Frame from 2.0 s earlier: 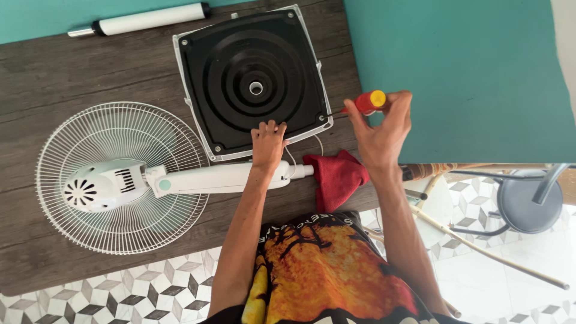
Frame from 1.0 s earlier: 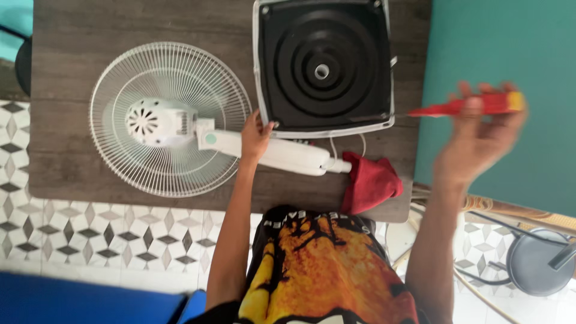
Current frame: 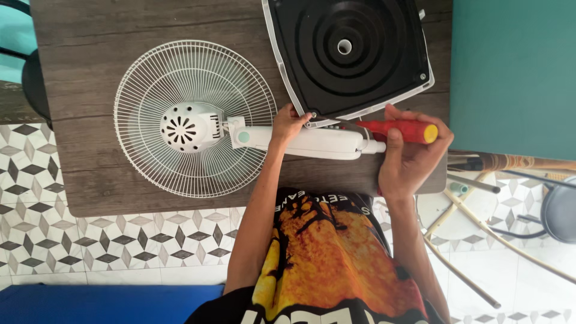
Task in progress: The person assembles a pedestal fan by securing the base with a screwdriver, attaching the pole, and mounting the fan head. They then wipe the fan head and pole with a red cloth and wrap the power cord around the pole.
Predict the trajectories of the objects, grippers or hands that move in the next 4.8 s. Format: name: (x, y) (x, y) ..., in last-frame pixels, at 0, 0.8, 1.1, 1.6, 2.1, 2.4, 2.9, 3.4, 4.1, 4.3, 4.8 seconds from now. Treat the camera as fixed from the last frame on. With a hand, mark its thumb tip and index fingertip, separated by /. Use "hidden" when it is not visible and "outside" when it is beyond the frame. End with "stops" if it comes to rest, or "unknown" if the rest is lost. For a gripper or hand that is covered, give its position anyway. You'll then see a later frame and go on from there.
red and yellow screwdriver: (380, 128) (369, 126) (370, 126) (367, 126) (368, 123) (368, 123) (364, 115) (350, 113) (352, 105) (354, 104) (357, 101)
left hand: (311, 116)/(305, 108) (312, 113)/(304, 109) (314, 112)/(305, 110) (315, 112)/(304, 111) (313, 112)/(305, 111) (313, 111)/(305, 110) (312, 111)/(304, 108) (324, 123)/(319, 87) (349, 117)/(354, 91) (351, 123)/(350, 95) (356, 121)/(357, 90)
right hand: (392, 127)/(418, 120) (369, 128)/(398, 117) (369, 129)/(399, 117) (366, 128)/(394, 117) (364, 125)/(393, 114) (364, 125)/(392, 113) (347, 111)/(375, 95) (329, 102)/(363, 100) (336, 122)/(363, 85) (337, 114)/(361, 88) (339, 102)/(369, 85)

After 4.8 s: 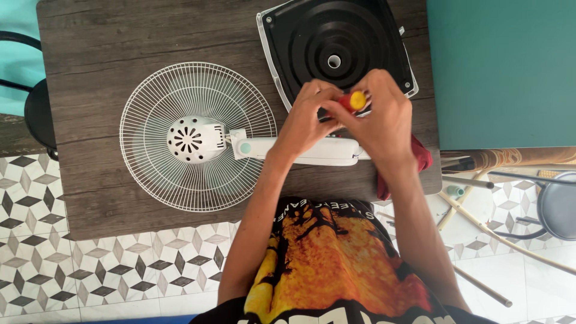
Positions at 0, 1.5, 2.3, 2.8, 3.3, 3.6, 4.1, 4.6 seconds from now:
red and yellow screwdriver: (346, 103) (343, 101) (337, 109) (337, 100) (393, 66) (366, 65) (364, 95) (372, 128)
left hand: (346, 122)/(345, 93) (338, 115)/(338, 82) (336, 123)/(336, 108) (318, 117)/(302, 76) (305, 104)/(274, 92) (322, 132)/(313, 129) (273, 103)/(270, 101) (310, 129)/(293, 120)
right hand: (329, 103)/(355, 87) (336, 115)/(349, 86) (334, 122)/(348, 86) (337, 112)/(358, 93) (412, 70)/(440, 63) (379, 67)/(405, 57) (376, 99)/(401, 85) (377, 134)/(402, 122)

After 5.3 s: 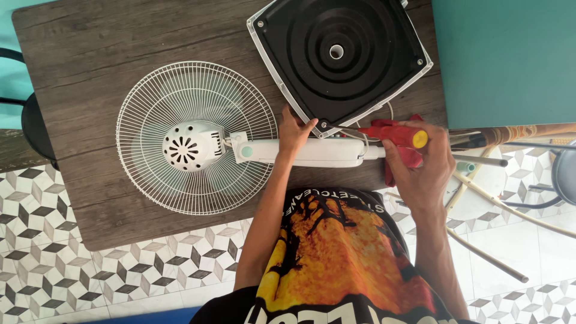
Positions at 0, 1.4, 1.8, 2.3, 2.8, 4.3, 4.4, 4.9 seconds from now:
red and yellow screwdriver: (382, 133) (377, 129) (368, 120) (356, 117) (356, 110) (389, 127) (402, 125) (447, 118)
left hand: (316, 119)/(288, 101) (347, 140)/(350, 121) (358, 140)/(357, 120) (354, 134)/(355, 109) (358, 122)/(359, 91) (337, 114)/(336, 104) (349, 113)/(348, 92) (332, 123)/(337, 96)
right hand: (385, 140)/(410, 124) (360, 121)/(397, 128) (347, 128)/(379, 109) (342, 122)/(368, 104) (345, 119)/(376, 101) (379, 138)/(383, 111) (390, 135)/(400, 111) (439, 104)/(460, 110)

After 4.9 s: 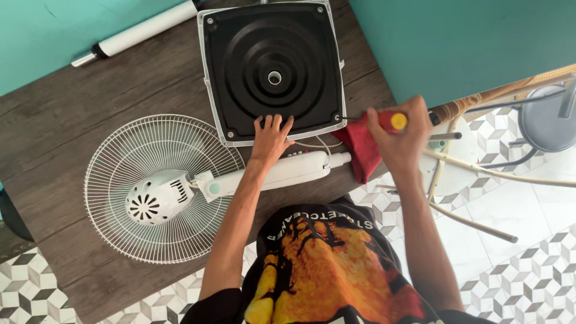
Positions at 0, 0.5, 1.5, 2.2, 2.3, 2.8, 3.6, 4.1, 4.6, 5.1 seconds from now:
red and yellow screwdriver: (380, 121) (388, 106) (393, 83) (385, 108) (352, 135) (308, 144) (303, 147) (302, 149) (285, 148) (270, 146)
square fan base: (274, 76) (272, 78) (269, 80) (274, 77) (276, 79) (274, 79) (275, 78) (275, 78) (272, 80) (264, 86)
left hand: (294, 144)/(292, 118) (301, 143)/(298, 121) (314, 133)/(304, 113) (265, 122)/(245, 111) (255, 131)/(237, 123) (264, 149)/(239, 135) (266, 148)/(239, 135) (267, 148)/(239, 135) (254, 144)/(234, 128) (275, 154)/(271, 138)
right hand: (369, 109)/(387, 111) (401, 86)/(405, 95) (390, 86)/(402, 63) (396, 103)/(420, 100) (360, 130)/(381, 121) (306, 138)/(322, 128) (299, 144)/(312, 133) (293, 147)/(308, 136) (266, 143)/(288, 139) (254, 163)/(257, 127)

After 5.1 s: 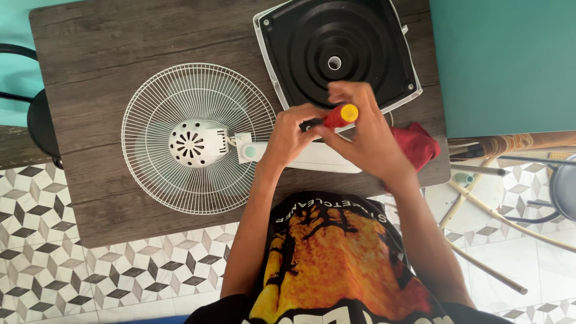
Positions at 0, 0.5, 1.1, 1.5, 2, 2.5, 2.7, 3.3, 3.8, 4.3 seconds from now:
red and yellow screwdriver: (334, 119) (333, 118) (336, 116) (334, 116) (335, 111) (333, 112) (331, 112) (337, 118) (355, 114) (371, 128)
left hand: (329, 130)/(330, 113) (334, 129)/(333, 103) (334, 124)/(333, 100) (334, 123)/(331, 97) (338, 119)/(333, 98) (334, 125)/(327, 102) (333, 119)/(331, 98) (333, 125)/(329, 104) (341, 119)/(338, 98) (282, 113)/(268, 100)
right hand: (322, 128)/(337, 93) (319, 127)/(336, 100) (332, 129)/(341, 95) (328, 131)/(339, 97) (330, 123)/(342, 94) (326, 119)/(340, 93) (320, 119)/(346, 92) (336, 136)/(340, 102) (346, 130)/(359, 98) (344, 129)/(362, 109)

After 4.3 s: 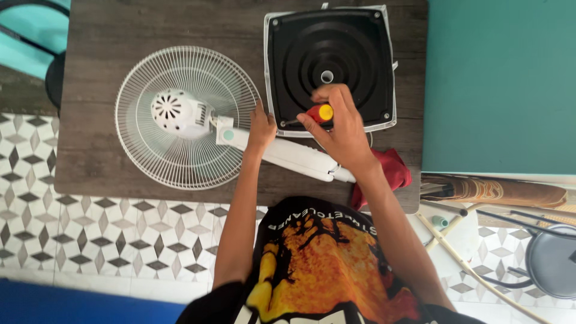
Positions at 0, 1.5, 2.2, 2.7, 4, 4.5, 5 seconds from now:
red and yellow screwdriver: (314, 115) (394, 168) (389, 156) stops
square fan base: (328, 75) (325, 73) (323, 82) (332, 48) (339, 71) stops
white power cord: hidden (340, 135) (340, 135) (340, 135) (336, 145) (330, 157) (332, 153)
left hand: (269, 112)/(259, 98) (283, 124)/(269, 114) (278, 111)/(269, 114) (307, 19)/(289, 24) (325, 126)/(311, 130) (312, 152)/(310, 148) (311, 151)/(310, 150)
right hand: (300, 120)/(318, 103) (390, 183)/(402, 188) (338, 144)/(331, 115) (337, 112)/(352, 85) (394, 56)/(394, 73) (390, 56)/(389, 75) (381, 68)/(395, 66)

